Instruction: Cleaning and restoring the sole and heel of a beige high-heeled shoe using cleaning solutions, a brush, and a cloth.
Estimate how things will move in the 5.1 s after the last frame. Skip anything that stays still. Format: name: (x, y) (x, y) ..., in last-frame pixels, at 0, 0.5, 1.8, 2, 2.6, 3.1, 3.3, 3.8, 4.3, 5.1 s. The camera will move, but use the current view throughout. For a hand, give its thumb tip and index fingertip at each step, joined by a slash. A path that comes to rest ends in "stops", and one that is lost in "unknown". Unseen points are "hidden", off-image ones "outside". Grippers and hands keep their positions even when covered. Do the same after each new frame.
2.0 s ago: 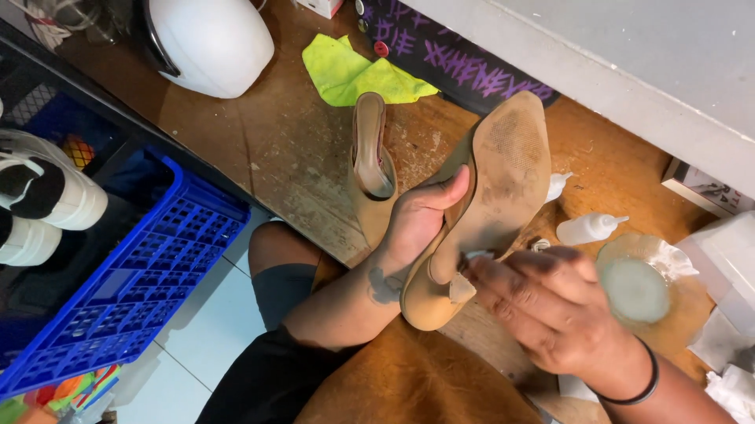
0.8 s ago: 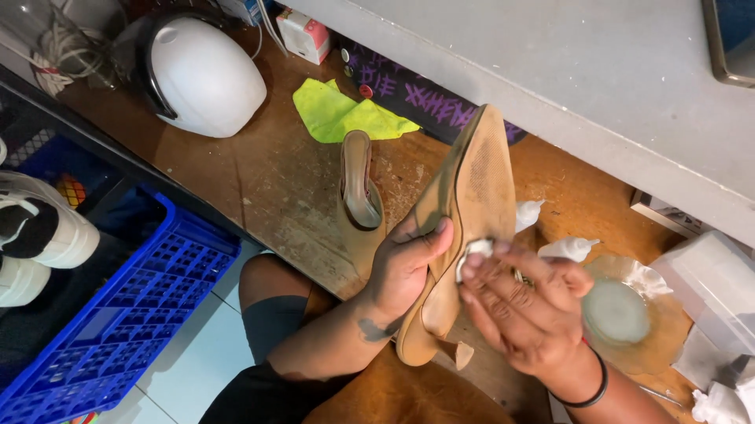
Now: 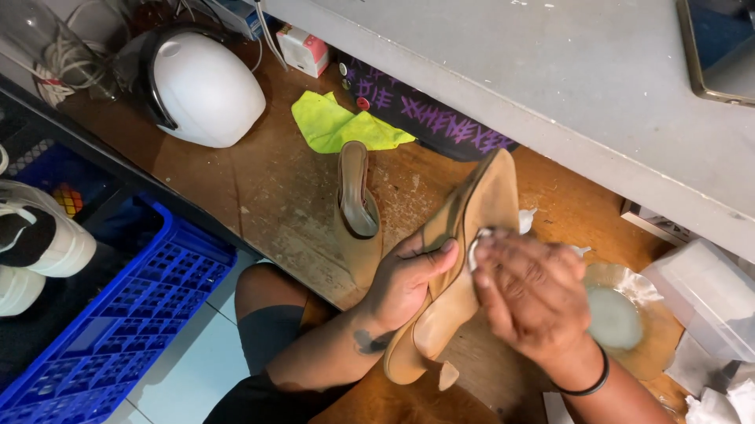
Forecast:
beige high-heeled mule shoe: (462, 257) (455, 264) (443, 263) (447, 267) (443, 245) (448, 243) (450, 244) (453, 251) (452, 256) (456, 270)
small white cleaning wad: (479, 245) (450, 278) (457, 263) (467, 234) (459, 244) (471, 243) (473, 255) (474, 285) (480, 278) (492, 277)
left hand: (451, 248)/(471, 222) (445, 241)/(464, 222) (440, 237)/(464, 216) (447, 247)/(470, 222) (432, 242)/(459, 217) (443, 254)/(465, 217) (444, 252)/(467, 216) (450, 270)/(438, 292) (453, 276)/(449, 290) (464, 320)/(445, 317)
right hand: (480, 269)/(476, 267) (452, 314)/(448, 303) (461, 317)/(452, 273) (463, 301)/(459, 247) (457, 317)/(452, 258) (483, 310)/(465, 258) (483, 317)/(467, 269) (478, 341)/(466, 298) (480, 320)/(480, 285) (506, 279)/(497, 275)

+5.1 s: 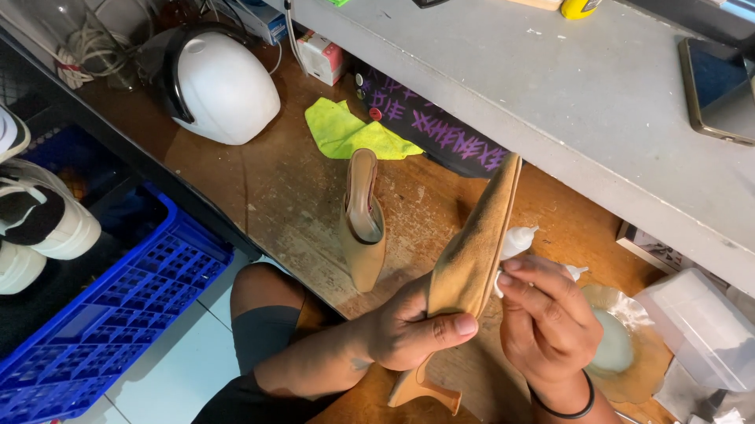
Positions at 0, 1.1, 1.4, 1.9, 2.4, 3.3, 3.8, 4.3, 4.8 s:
beige high-heeled mule shoe: (467, 273) (475, 267) (476, 267) (481, 268) (483, 276) (486, 278) (493, 292) (503, 297) (456, 278)
small white cleaning wad: (499, 284) (513, 283) (513, 287) (512, 290) (518, 283) (519, 275) (587, 220) (591, 254) (500, 235)
left hand: (473, 321)/(453, 318) (478, 326)/(506, 281) (477, 326)/(504, 285) (479, 323)/(500, 293) (481, 311)/(464, 324) (483, 315)/(446, 329) (482, 332)/(447, 340) (496, 326)/(455, 340) (449, 241)/(492, 218)
right hand: (512, 286)/(504, 282) (517, 296)/(528, 279) (524, 296)/(529, 282) (525, 289)/(522, 279) (511, 297)/(523, 280) (542, 298)/(520, 285) (600, 219)/(598, 227) (596, 264)/(592, 268) (525, 231)/(507, 239)

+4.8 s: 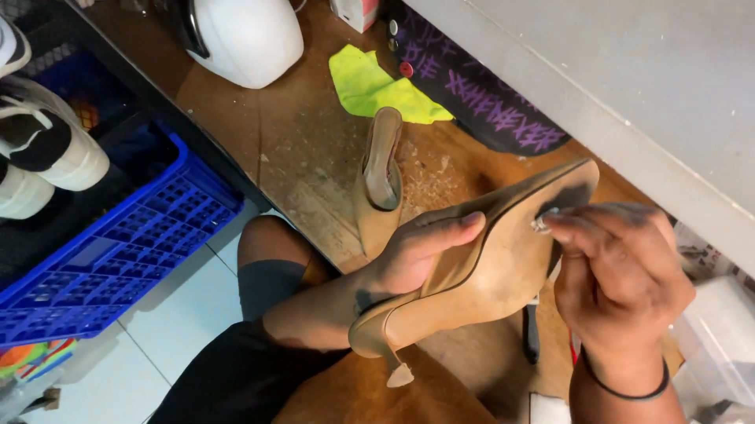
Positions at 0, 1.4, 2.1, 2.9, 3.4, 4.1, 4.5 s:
beige high-heeled mule shoe: (481, 261) (433, 208) (416, 199) (386, 185) (401, 189) (402, 200) (418, 207)
small white cleaning wad: (543, 221) hidden hidden (470, 220) (475, 225) (497, 214) (512, 206)
small translucent squeeze bottle: hidden (506, 202) (501, 204) (451, 266) (456, 274) (489, 210) (509, 203)
left hand: (480, 220)/(531, 201) (426, 182)/(461, 168) (395, 172)/(420, 153) (373, 163)/(384, 139) (388, 170)/(393, 160) (412, 182)/(426, 146) (438, 193)/(451, 170)
right hand: (575, 221)/(551, 227) (532, 193)/(529, 188) (527, 190)/(527, 191) (474, 221)/(470, 221) (483, 227)/(477, 226) (509, 201)/(504, 202) (515, 208)/(516, 212)

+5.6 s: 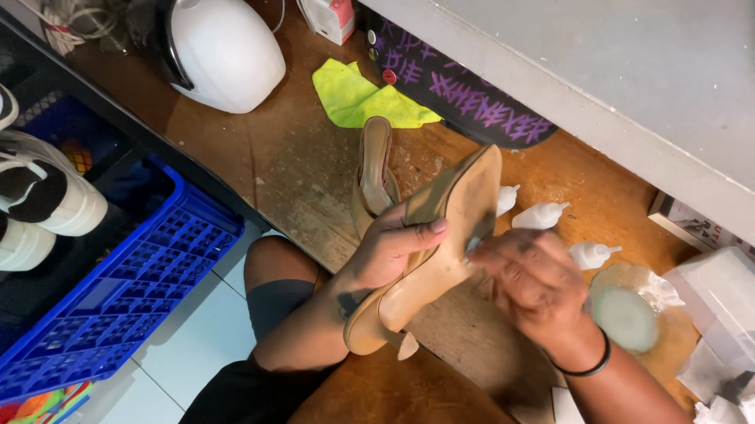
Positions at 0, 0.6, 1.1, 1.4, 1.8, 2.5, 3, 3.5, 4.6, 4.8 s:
beige high-heeled mule shoe: (434, 247) (443, 259) (443, 263) (438, 259) (439, 260) (441, 259) (439, 260) (441, 259) (450, 253) (446, 255)
small white cleaning wad: (472, 247) (478, 243) (473, 254) (481, 254) (471, 251) (473, 259) (475, 253) (489, 235) (499, 263) (492, 266)
left hand: (449, 227)/(461, 205) (467, 236)/(481, 207) (456, 234)/(476, 198) (451, 236)/(470, 200) (449, 237)/(466, 201) (447, 241)/(461, 194) (445, 245)/(461, 195) (446, 243)/(460, 190) (440, 238)/(465, 199) (441, 235)/(465, 197)
right hand: (490, 257)/(470, 255) (499, 250)/(473, 249) (495, 278)/(474, 263) (499, 281)/(478, 264) (497, 276)/(472, 261) (499, 276)/(474, 268) (501, 255)/(475, 262) (522, 237)/(489, 242) (518, 297)/(496, 280) (518, 289)/(491, 282)

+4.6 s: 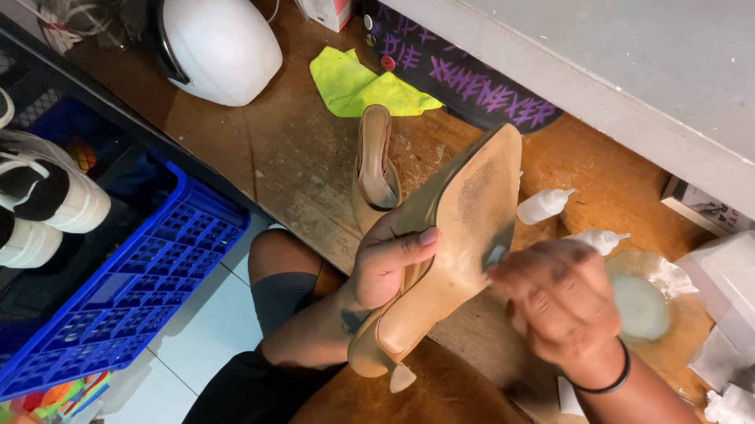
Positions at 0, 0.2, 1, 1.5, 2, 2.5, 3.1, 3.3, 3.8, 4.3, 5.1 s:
beige high-heeled mule shoe: (445, 247) (442, 249) (452, 254) (463, 255) (453, 231) (463, 229) (486, 211) (498, 227) (524, 295) (533, 284) (461, 248)
small white cleaning wad: (495, 257) (489, 259) (507, 249) (494, 271) (488, 290) (500, 268) (520, 230) (535, 257) (550, 332) (546, 328) (584, 292)
left hand: (434, 232)/(461, 191) (435, 229)/(461, 189) (442, 242)/(468, 195) (453, 270)/(468, 215) (453, 295)/(447, 235) (467, 279)/(454, 220) (484, 237)/(481, 201) (495, 256)/(491, 212) (514, 322)/(519, 306) (523, 307)/(527, 271) (452, 250)/(457, 212)
right hand: (515, 291)/(493, 274) (516, 283)/(488, 276) (529, 274)/(510, 267) (514, 311)/(495, 289) (509, 309)/(495, 296) (521, 285)/(500, 278) (535, 235)/(526, 237) (555, 260)/(539, 262) (587, 347)/(549, 341) (573, 343)/(546, 335) (605, 295)/(590, 309)

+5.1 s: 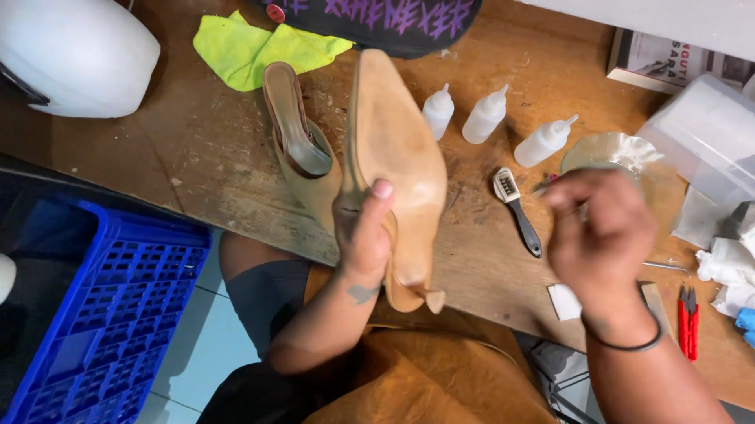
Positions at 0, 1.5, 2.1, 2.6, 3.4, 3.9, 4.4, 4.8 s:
beige high-heeled mule shoe: (395, 183) (362, 200) (368, 209) (396, 201) (418, 175) (414, 194) (413, 214) (424, 231)
small white cleaning wad: (541, 188) hidden (476, 160) (467, 165) (449, 176) (452, 177) (440, 220) (456, 190)
small translucent squeeze bottle: (485, 115) (483, 128) (452, 243) (493, 121) (485, 115) stops
left hand: (383, 187)/(382, 145) (341, 170)/(355, 152) (349, 179)/(368, 161) (380, 186)/(395, 166) (413, 177)/(424, 110) (413, 189)/(427, 147) (410, 209)/(425, 160) (402, 200)/(407, 230)
right hand: (564, 183)/(551, 204) (501, 98)/(503, 100) (479, 163)/(475, 158) (512, 92)/(513, 92) (469, 172)/(454, 177) (487, 174)/(452, 190) (473, 222)/(437, 235) (488, 192)/(461, 194)

